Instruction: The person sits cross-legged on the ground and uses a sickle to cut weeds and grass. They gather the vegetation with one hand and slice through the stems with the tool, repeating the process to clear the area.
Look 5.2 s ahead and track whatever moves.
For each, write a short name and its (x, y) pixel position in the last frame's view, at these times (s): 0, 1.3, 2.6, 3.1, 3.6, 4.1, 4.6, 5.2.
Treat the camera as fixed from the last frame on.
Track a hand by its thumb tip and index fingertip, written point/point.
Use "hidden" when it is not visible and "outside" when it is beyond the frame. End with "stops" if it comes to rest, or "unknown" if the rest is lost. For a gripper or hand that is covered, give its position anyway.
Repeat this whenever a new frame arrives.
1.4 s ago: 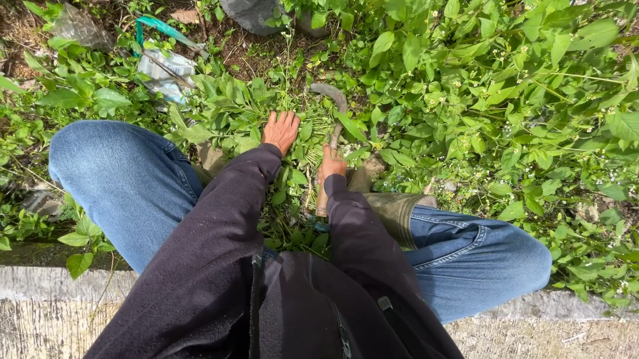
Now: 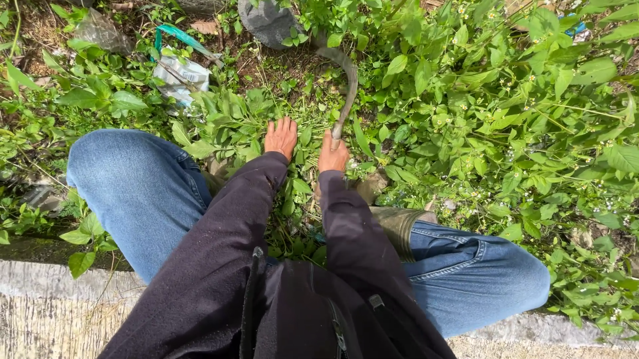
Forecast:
curved sickle with wooden handle: (342, 116) (349, 140) (362, 150) (331, 142) (358, 137) (346, 142) (342, 157) (414, 176)
bunch of leafy green weeds: (242, 124) (253, 123) (245, 138) (193, 97) (223, 93) (244, 142) (259, 167) (301, 139)
left hand: (287, 139)/(292, 127) (292, 138)/(294, 133) (288, 155)/(298, 144) (258, 109)/(260, 96) (274, 99)/(285, 77) (289, 142)/(294, 133) (307, 161)/(306, 153) (357, 153)/(357, 145)
right hand: (324, 139)/(324, 151) (331, 156)/(332, 167) (343, 167)/(345, 173) (318, 168)/(324, 165) (335, 155)/(334, 157) (334, 161)/(336, 163) (335, 180)/(341, 182) (387, 188)/(386, 191)

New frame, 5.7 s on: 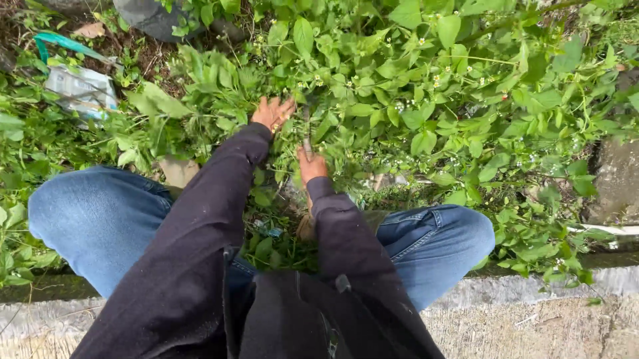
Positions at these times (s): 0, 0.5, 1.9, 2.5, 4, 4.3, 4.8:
curved sickle with wooden handle: (307, 138) (313, 148) (315, 117) (334, 131) (336, 112) (345, 127) (339, 130)
bunch of leafy green weeds: (225, 98) (210, 101) (226, 26) (223, 47) (233, 60) (237, 65) (221, 67)
left hand: (281, 121)/(295, 108) (272, 121)/(273, 120) (281, 81)/(292, 73) (288, 93)/(287, 89) (284, 106)/(293, 96) (285, 110)/(294, 102) (268, 107)/(273, 103)
right hand: (301, 151)/(300, 169) (305, 162)/(305, 185) (300, 142)/(308, 147) (316, 145)/(317, 156) (326, 128)/(320, 142) (331, 141)/(326, 155) (319, 145)/(310, 161)

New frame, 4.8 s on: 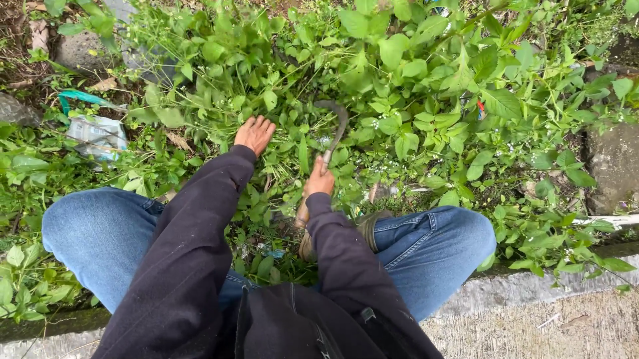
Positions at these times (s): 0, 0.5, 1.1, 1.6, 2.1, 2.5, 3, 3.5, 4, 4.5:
curved sickle with wooden handle: (330, 148) (309, 153) (325, 131) (311, 143) (299, 162) (313, 142) (299, 159) (285, 160) (294, 171) (266, 161)
bunch of leafy green weeds: (220, 105) (207, 116) (207, 124) (204, 128) (210, 124) (206, 131) (197, 138) (197, 138) (195, 135) (163, 132)
left hand: (265, 135)/(269, 131) (248, 149)/(257, 138) (251, 151)/(258, 137) (254, 150)/(259, 142) (262, 145)/(272, 134) (256, 150)/(265, 140) (250, 160)/(258, 151) (248, 153)/(265, 130) (249, 151)/(253, 147) (221, 146)/(218, 147)
right hand: (314, 163)/(307, 179) (300, 163)/(298, 183) (310, 147)/(307, 161) (302, 156)/(302, 171) (290, 176)/(293, 193) (299, 159)/(298, 174) (287, 170)/(290, 186) (275, 176)/(286, 187) (289, 183)/(286, 200) (262, 178)/(265, 193)

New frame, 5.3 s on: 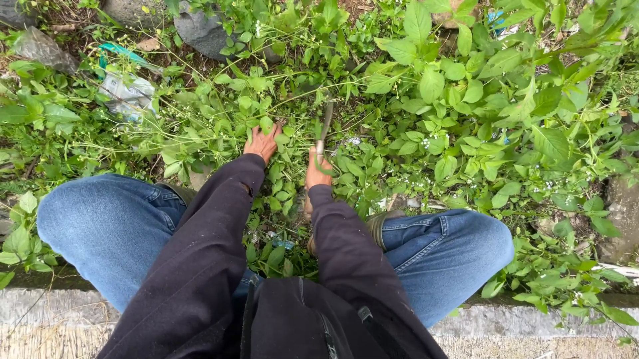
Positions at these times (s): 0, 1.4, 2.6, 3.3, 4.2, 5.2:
curved sickle with wooden handle: (323, 138) (348, 124) (341, 119) (332, 125) (328, 136) (321, 108)
bunch of leafy green weeds: (220, 122) (252, 102) (238, 87) (232, 97) (237, 95) (226, 96)
left hand: (271, 142)/(279, 129) (306, 125)/(320, 114) (282, 119)/(292, 107) (274, 133)/(289, 115) (280, 122)/(289, 95) (271, 128)/(282, 106)
right hand: (311, 152)/(310, 166) (337, 140)/(333, 148) (330, 135)/(324, 148) (319, 139)/(318, 155) (318, 143)/(322, 161) (313, 126)/(321, 141)

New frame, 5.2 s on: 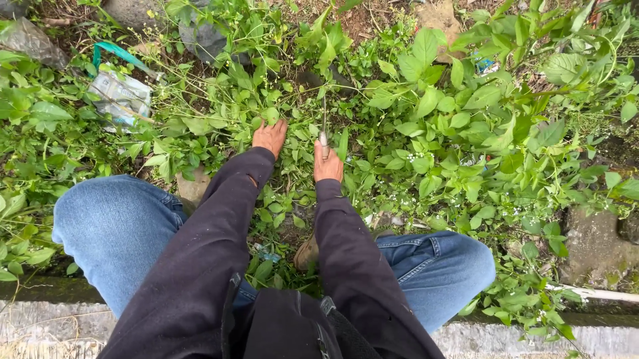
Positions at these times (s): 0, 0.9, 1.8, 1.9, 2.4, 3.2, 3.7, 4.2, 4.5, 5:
curved sickle with wooden handle: (323, 129) (326, 149) (329, 128) (326, 148) (326, 164) (320, 179) (278, 167) (291, 183) (304, 158) (326, 162)
bunch of leafy green weeds: (230, 110) (228, 116) (225, 117) (225, 115) (226, 117) (228, 129) (175, 130) (200, 150) (201, 152) (207, 137)
left hand: (272, 144)/(285, 123) (273, 147)/(283, 129) (271, 149)/(281, 132) (271, 147)/(281, 131) (271, 149)/(282, 130) (262, 152)/(273, 143) (221, 142)/(223, 130) (252, 168)/(253, 166) (245, 171)/(260, 154) (252, 166)/(263, 150)
right hand: (316, 146)/(320, 160) (319, 162)/(320, 177) (324, 146)/(325, 160) (322, 161)/(323, 175) (317, 172)/(321, 190) (306, 190)/(309, 204) (273, 182)/(280, 192) (285, 195)/(288, 207) (296, 169)/(297, 182) (314, 175)/(315, 185)

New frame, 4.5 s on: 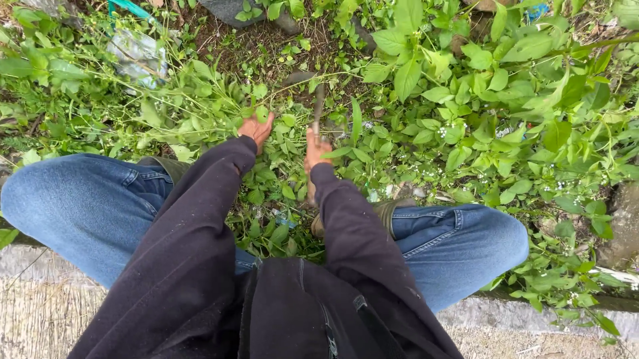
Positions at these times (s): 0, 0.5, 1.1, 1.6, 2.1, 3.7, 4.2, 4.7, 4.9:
curved sickle with wooden handle: (316, 119) (339, 124) (312, 102) (306, 111) (320, 101) (342, 117) (399, 149) (383, 119) (375, 110)
bunch of leafy green weeds: (208, 110) (214, 95) (205, 92) (209, 103) (213, 98) (213, 75) (205, 84) stops
tall broad-leaved weed stalk: (401, 60) (401, 60) (401, 60) (401, 60) (401, 60) (401, 60) (394, 68) (301, 66) (287, 66)
left hand: (257, 133)/(272, 115) (264, 128)/(275, 111) (271, 106)/(272, 84) (249, 97)/(263, 87) (251, 97)/(263, 87) (258, 81)/(262, 67) (384, 102)/(405, 110) (324, 83)/(330, 77) (325, 79)/(327, 75)
right hand: (308, 130)/(310, 145) (326, 137)/(328, 149) (308, 117)/(312, 134) (305, 121)/(303, 138) (308, 115)/(309, 131) (325, 134)/(326, 141) (379, 148)/(374, 158) (367, 128)/(365, 136) (358, 124)/(357, 136)

